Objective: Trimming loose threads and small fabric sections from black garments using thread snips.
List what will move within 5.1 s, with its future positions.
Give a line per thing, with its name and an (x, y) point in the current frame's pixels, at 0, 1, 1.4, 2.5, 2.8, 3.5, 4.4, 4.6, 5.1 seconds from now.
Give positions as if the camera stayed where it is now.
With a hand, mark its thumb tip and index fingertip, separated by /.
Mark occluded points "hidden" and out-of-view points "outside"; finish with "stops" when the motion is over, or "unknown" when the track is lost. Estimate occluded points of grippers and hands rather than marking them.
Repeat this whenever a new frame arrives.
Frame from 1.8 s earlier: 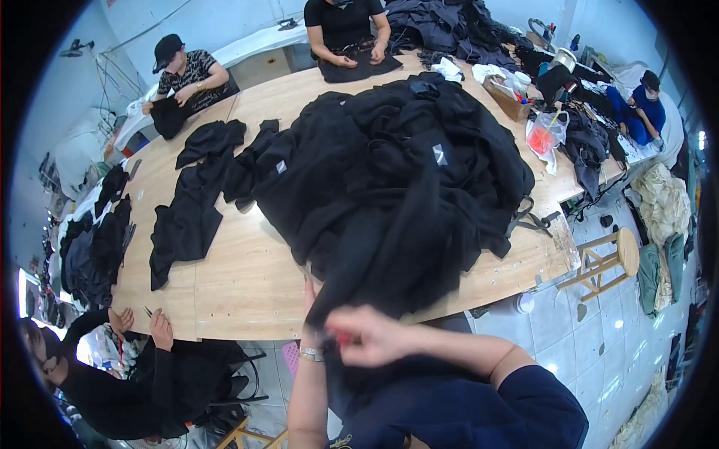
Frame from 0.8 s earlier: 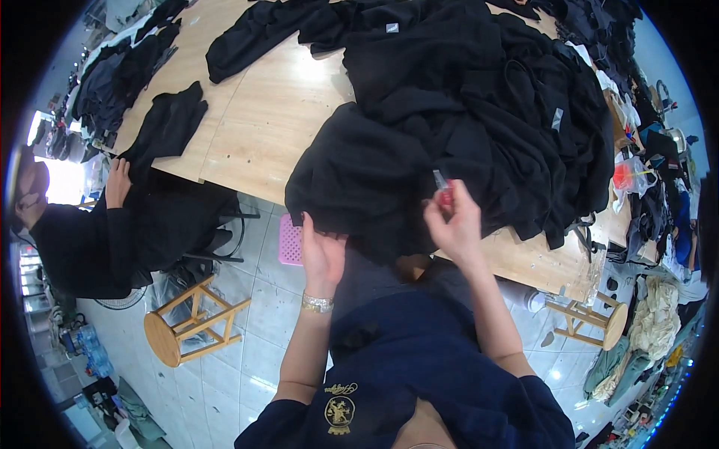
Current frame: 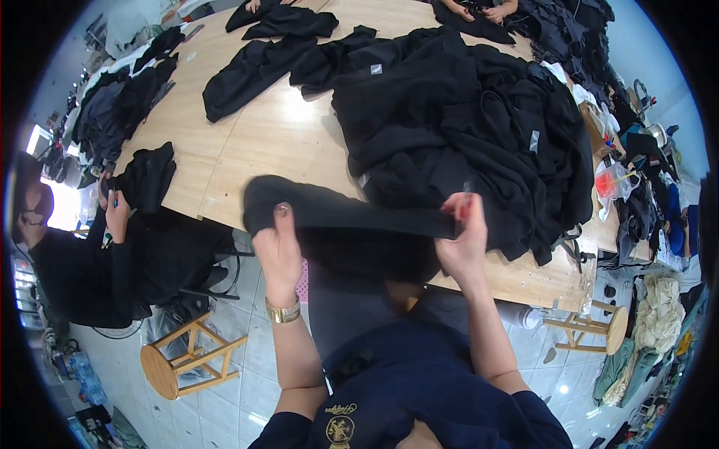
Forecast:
red-handled thread snips: (464, 205) (360, 233) (413, 201) (388, 247) (386, 249) (389, 248) (393, 236) (398, 230) (402, 234)
black garment: (354, 230) (340, 251) (351, 251) (359, 253) (359, 254) (361, 254) (362, 246) stops
left hand: (281, 203)/(286, 237) (328, 245)/(327, 239) (329, 230)/(331, 246) (344, 241)/(337, 253) (350, 247)/(342, 257) (349, 241)/(344, 254) (361, 247)/(357, 244) (360, 243)/(355, 244) (350, 235)/(354, 244)
right hand: (436, 221)/(450, 206) (357, 260)/(368, 240) (391, 218)/(409, 210) (382, 259)/(404, 252) (381, 262)/(403, 251) (387, 259)/(404, 249) (375, 247)/(375, 244) (379, 248)/(377, 251) (381, 254)/(378, 256)

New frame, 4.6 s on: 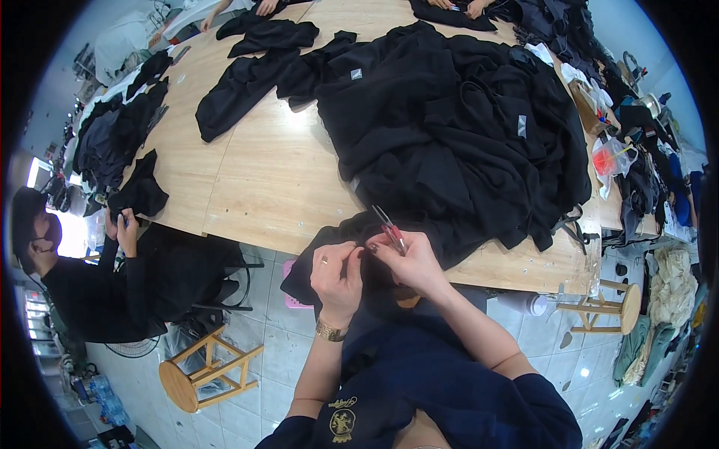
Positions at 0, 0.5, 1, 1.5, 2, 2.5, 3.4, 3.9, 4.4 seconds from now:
red-handled thread snips: (391, 231) (394, 235) (387, 233) (395, 241) (381, 252) (385, 240) (381, 255) (391, 235) (381, 240)
left hand: (355, 247)/(350, 248) (344, 240)/(349, 248) (345, 241)/(346, 246) (330, 236)/(337, 247) (338, 240)/(342, 250) (350, 241)/(347, 247) (341, 234)/(337, 235) (337, 234)/(329, 234) (343, 244)/(332, 244)
right hand: (374, 249)/(372, 252) (375, 256)/(373, 257) (369, 246)/(378, 254) (382, 257)/(395, 255) (376, 266)/(393, 254) (366, 257)/(374, 247) (378, 267)/(396, 257) (380, 250)/(395, 247) (374, 258)/(373, 257)

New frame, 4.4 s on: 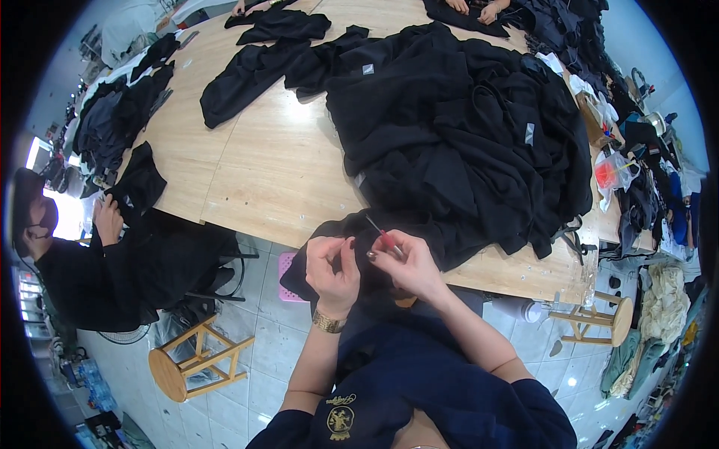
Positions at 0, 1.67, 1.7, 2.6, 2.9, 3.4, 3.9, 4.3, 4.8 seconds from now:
red-handled thread snips: (384, 238) (409, 227) (404, 227) (385, 255) (382, 254) (386, 253) (381, 257) (406, 216) (406, 216)
left hand: (346, 240)/(335, 239) (340, 230)/(320, 224) (338, 230)/(319, 223) (336, 225)/(318, 217) (341, 228)/(320, 217) (338, 230)/(320, 215) (342, 227)/(324, 215) (353, 237)/(328, 216) (362, 247)/(336, 221)
right hand: (376, 255)/(376, 254) (393, 243)/(394, 248) (392, 243)/(393, 249) (378, 268)/(398, 262) (379, 267)/(395, 262) (380, 265)/(399, 260) (379, 269)/(393, 260) (378, 238)/(391, 230) (381, 243)/(391, 230)

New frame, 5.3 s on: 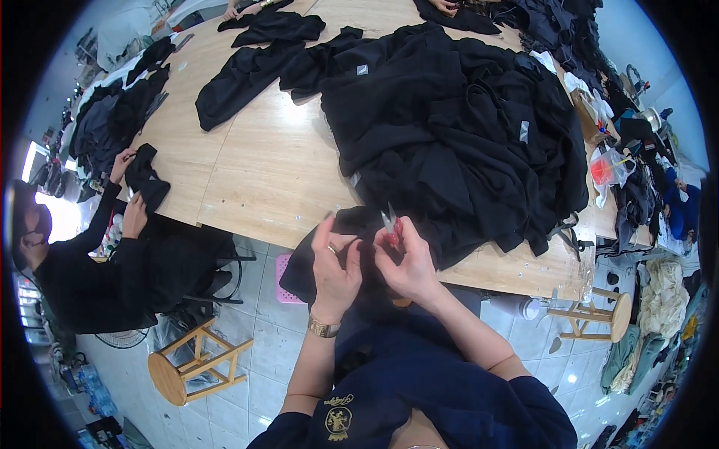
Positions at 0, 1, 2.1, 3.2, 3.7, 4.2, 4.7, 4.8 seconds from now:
red-handled thread snips: (393, 231) (384, 252) (385, 252) (385, 249) (385, 248) (371, 226) (360, 277) (384, 253)
left hand: (358, 243)/(330, 216) (344, 233)/(313, 200) (344, 235)/(314, 201) (343, 236)/(318, 203) (345, 236)/(320, 202) (330, 223)/(322, 210) (325, 228)/(345, 236) (315, 227)/(339, 223)
right hand: (380, 243)/(391, 237) (381, 263)/(403, 260) (380, 266)/(404, 261) (381, 263)/(402, 259) (379, 262)/(402, 255) (364, 249)/(370, 234) (370, 269)/(374, 267) (388, 257)/(391, 248)

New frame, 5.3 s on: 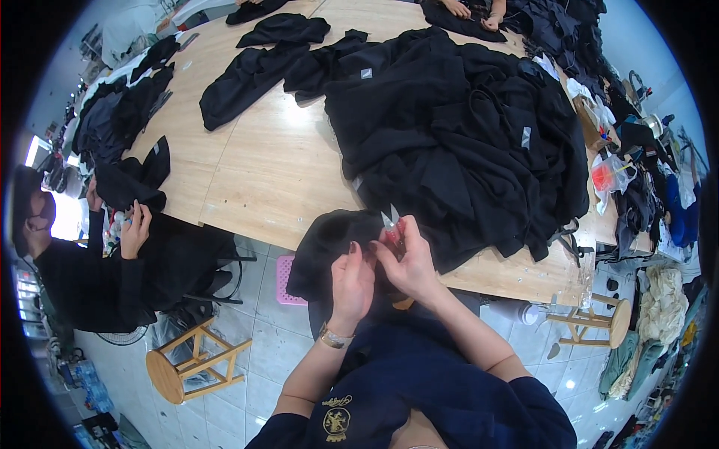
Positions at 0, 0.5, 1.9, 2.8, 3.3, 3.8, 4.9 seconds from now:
red-handled thread snips: (393, 230) (416, 226) (394, 246) (388, 245) (390, 245) (376, 250) (387, 261)
left hand: (349, 246)/(373, 235) (339, 236)/(359, 233) (336, 234)/(351, 230) (340, 239)/(355, 234) (343, 240)/(354, 229) (350, 246)/(355, 235) (336, 235)/(346, 237)
right hand: (374, 246)/(393, 237) (384, 252)/(406, 240) (387, 257)/(405, 252) (386, 255)/(405, 251) (388, 255)/(406, 251) (376, 252)/(380, 245) (377, 277)/(389, 263)

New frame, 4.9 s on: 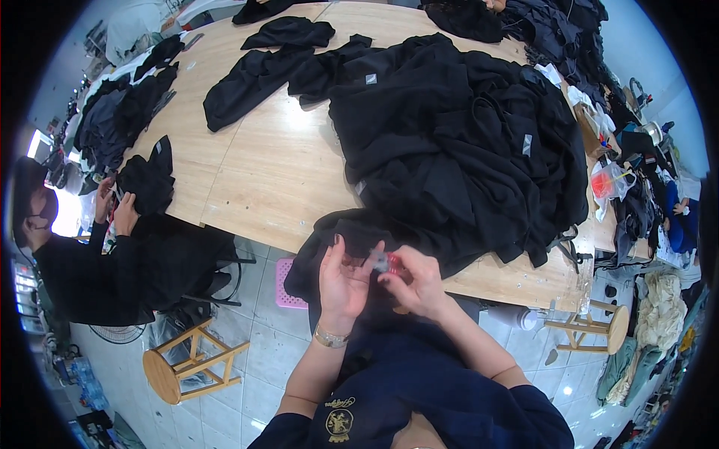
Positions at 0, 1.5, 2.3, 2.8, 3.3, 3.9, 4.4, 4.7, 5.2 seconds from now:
red-handled thread snips: (389, 265) (396, 252) (412, 232) (392, 249) (392, 248) (404, 238) (378, 280) (392, 257) (385, 254)
right hand: (378, 280)/(391, 267) (384, 262)/(401, 254) (394, 247)/(398, 248) (387, 257)/(403, 254) (388, 258)/(405, 255) (392, 247)/(404, 248) (373, 285)/(376, 275) (379, 268)/(399, 263) (376, 266)/(398, 261)

